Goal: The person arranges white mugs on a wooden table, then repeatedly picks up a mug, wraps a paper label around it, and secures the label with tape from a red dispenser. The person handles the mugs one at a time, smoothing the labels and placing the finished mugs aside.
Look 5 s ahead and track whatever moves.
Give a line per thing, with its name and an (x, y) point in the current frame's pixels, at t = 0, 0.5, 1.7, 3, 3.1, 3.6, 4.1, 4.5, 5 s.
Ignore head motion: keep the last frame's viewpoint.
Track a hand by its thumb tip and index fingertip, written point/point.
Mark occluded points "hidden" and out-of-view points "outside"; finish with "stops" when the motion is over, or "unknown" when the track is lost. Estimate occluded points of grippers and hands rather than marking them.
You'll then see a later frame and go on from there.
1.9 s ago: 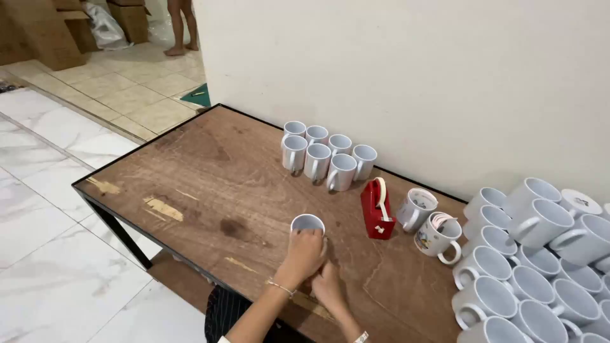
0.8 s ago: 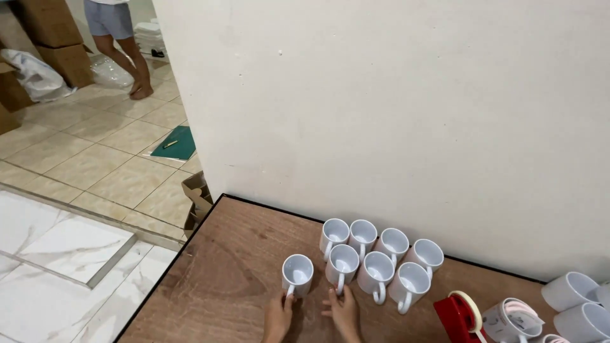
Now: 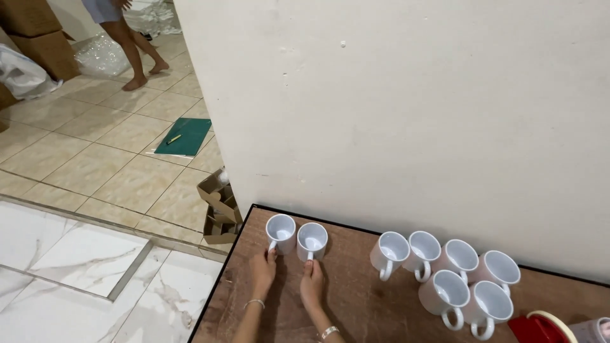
white mug: (281, 233) (257, 206) stops
white mug: (312, 241) (285, 214) stops
white mug: (390, 252) (390, 252) (390, 252) (284, 260) (269, 256) (243, 244) stops
white mug: (445, 293) (445, 293) (445, 293) (313, 274) (299, 267) (272, 250) stops
left hand: (272, 250)/(274, 253) (249, 219)/(251, 222) (347, 265)/(343, 265) (274, 278)/(277, 281) (258, 273)/(264, 277) (229, 260)/(232, 263) (233, 260)/(237, 261) (332, 285)/(331, 280) (417, 269)/(408, 268)
right hand: (311, 262)/(304, 270) (286, 232)/(280, 240) (367, 275)/(369, 269) (307, 295)/(305, 296) (294, 288)/(293, 292) (265, 269)/(261, 272) (264, 266)/(261, 272) (391, 299)/(394, 293) (481, 322)/(479, 324)

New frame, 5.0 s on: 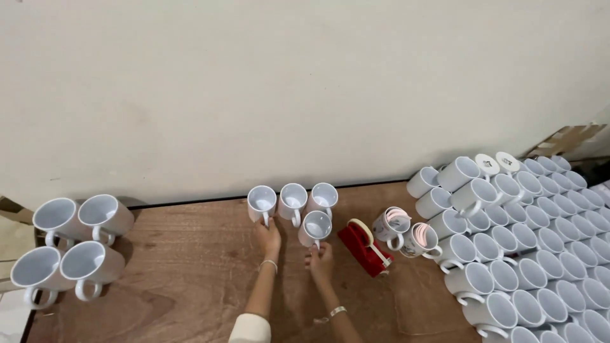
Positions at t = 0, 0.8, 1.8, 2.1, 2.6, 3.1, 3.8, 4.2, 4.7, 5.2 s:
white mug: (262, 203) (155, 297) (20, 335) (20, 335) (20, 335) (20, 335) (20, 335) (20, 335) (20, 335) hidden
white mug: (315, 228) (205, 286) (85, 316) stops
white mug: (293, 200) (293, 200) (293, 200) (293, 200) (292, 200) (244, 267) outside outside outside hidden
white mug: (323, 198) (323, 198) (323, 198) (323, 198) (321, 200) (280, 269) outside outside outside outside
left hand: (269, 218)/(265, 218) (152, 327)/(163, 327) outside (222, 271)/(221, 266) (294, 213)/(300, 216) (242, 291)/(251, 300) outside outside outside (380, 283)/(377, 281)
right hand: (314, 245)/(315, 245) (205, 312)/(209, 305) (111, 338)/(119, 332) (269, 262)/(274, 256) (326, 213)/(320, 218) (278, 291)/(277, 285) outside outside outside (399, 288)/(401, 281)

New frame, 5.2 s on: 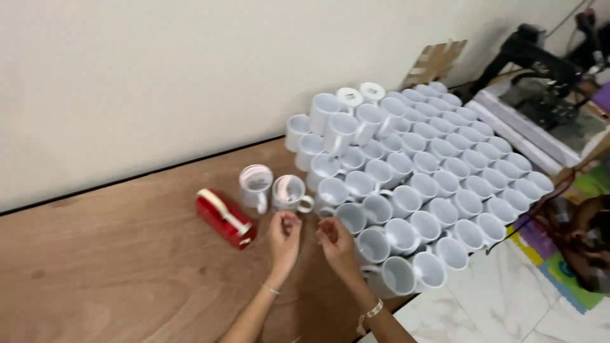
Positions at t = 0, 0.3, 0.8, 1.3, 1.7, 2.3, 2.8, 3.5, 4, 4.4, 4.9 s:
white mug: (340, 131) (368, 157) (422, 205) (338, 279) (341, 271) (346, 265) (346, 266) (347, 266) (343, 264) (349, 266) (352, 268)
pale pink paper label: hidden hidden hidden hidden hidden (384, 176) (386, 178) (397, 180) (349, 270) stops
left hand: (298, 222)/(295, 219) (376, 177)/(374, 163) (414, 217)/(404, 215) (350, 287)/(334, 267) (348, 276)/(335, 263) (347, 270)/(340, 258) (348, 273)/(340, 258) (351, 272)/(340, 264) (343, 266)/(337, 258) (337, 264)/(332, 260) (352, 281)/(344, 253)
right hand: (319, 230)/(322, 223) (380, 241)/(385, 231) (425, 249)/(450, 217) (354, 280)/(346, 271) (361, 282)/(366, 247) (381, 183)/(378, 182) (377, 185)/(379, 185) (412, 187)/(415, 188) (339, 258)/(341, 251) (354, 277)/(356, 255) (373, 267)/(380, 243)

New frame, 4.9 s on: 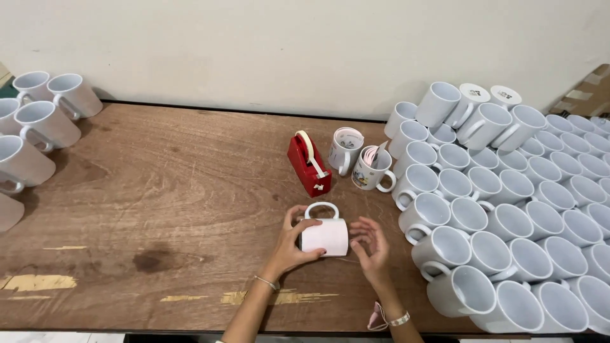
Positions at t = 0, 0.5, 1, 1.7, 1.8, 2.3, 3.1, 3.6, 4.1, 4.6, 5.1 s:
white mug: (324, 236) (324, 237) (325, 237) (324, 238) (323, 238) (324, 237) (323, 237) (319, 236) (322, 233) (320, 222) (321, 223)
pale pink paper label: (325, 237) (325, 238) (326, 238) (326, 238) (326, 239) (326, 237) (325, 242) (317, 240) (323, 236) (322, 220) (323, 221)
piece of tape: hidden hidden hidden hidden hidden (323, 178) (331, 225) hidden hidden hidden hidden
left hand: (327, 253)/(320, 223) (324, 256)/(320, 229) (326, 256)/(321, 229) (328, 257)/(320, 227) (328, 257)/(320, 227) (328, 256)/(320, 228) (329, 257)/(321, 228) (328, 256)/(320, 228) (328, 252)/(318, 222) (322, 230)/(315, 235) (323, 234)/(314, 238)
right hand: (351, 241)/(362, 217) (356, 246)/(364, 225) (355, 244)/(364, 223) (319, 169)/(319, 168) (317, 170)/(318, 168) (324, 182)/(325, 179) (332, 229)/(335, 224) (329, 227)/(323, 218) (327, 246)/(325, 218) (323, 231)/(324, 201) (326, 166)/(327, 164)

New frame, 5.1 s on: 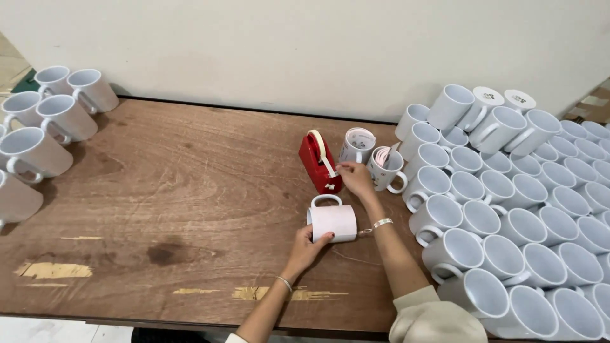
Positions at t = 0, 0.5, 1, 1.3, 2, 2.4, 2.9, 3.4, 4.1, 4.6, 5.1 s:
white mug: (332, 223) (331, 223) (331, 222) (331, 221) (330, 221) (330, 221) (331, 220) (331, 230) (334, 208) (333, 229) (332, 223)
piece of tape: hidden (335, 180) (352, 194) (338, 233) hidden hidden hidden hidden hidden hidden hidden
left hand: (334, 234)/(325, 237) (334, 232)/(325, 237) (333, 232)/(325, 236) (333, 229)/(326, 234) (331, 228)/(328, 231) (331, 228)/(328, 230) (331, 227)/(329, 227) (321, 238)/(323, 228) (322, 224)/(327, 211) (327, 226)/(330, 226) (317, 209)/(323, 217)
right hand: (338, 167)/(338, 164) (335, 182)/(335, 181) (351, 196)/(352, 191) (338, 232)/(344, 231) (334, 223)/(356, 203) (332, 233)/(349, 203) (333, 237)/(357, 201) (357, 206)/(352, 198) (344, 225)/(345, 212) (355, 196)/(355, 187) (374, 139)/(370, 132)

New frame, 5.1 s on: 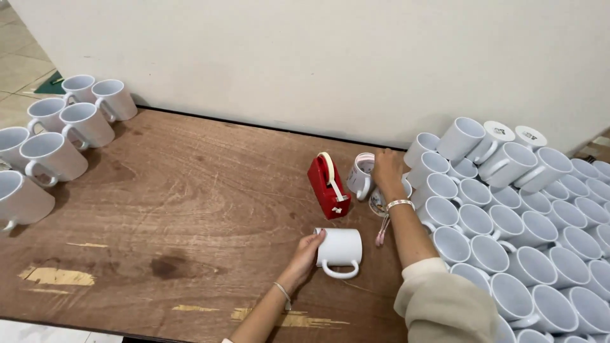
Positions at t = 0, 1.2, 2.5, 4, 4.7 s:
pale pink paper label: (374, 160) (336, 225) (338, 249) (337, 244) (336, 243)
left hand: (324, 232)/(329, 240) (328, 265)/(332, 244) (335, 264)/(334, 237) (337, 257)/(336, 232) (333, 257)/(326, 231)
right hand: (384, 164)/(380, 158) (348, 231)/(345, 228) (349, 270)/(350, 228) (352, 254)/(353, 226) (351, 254)/(353, 225)

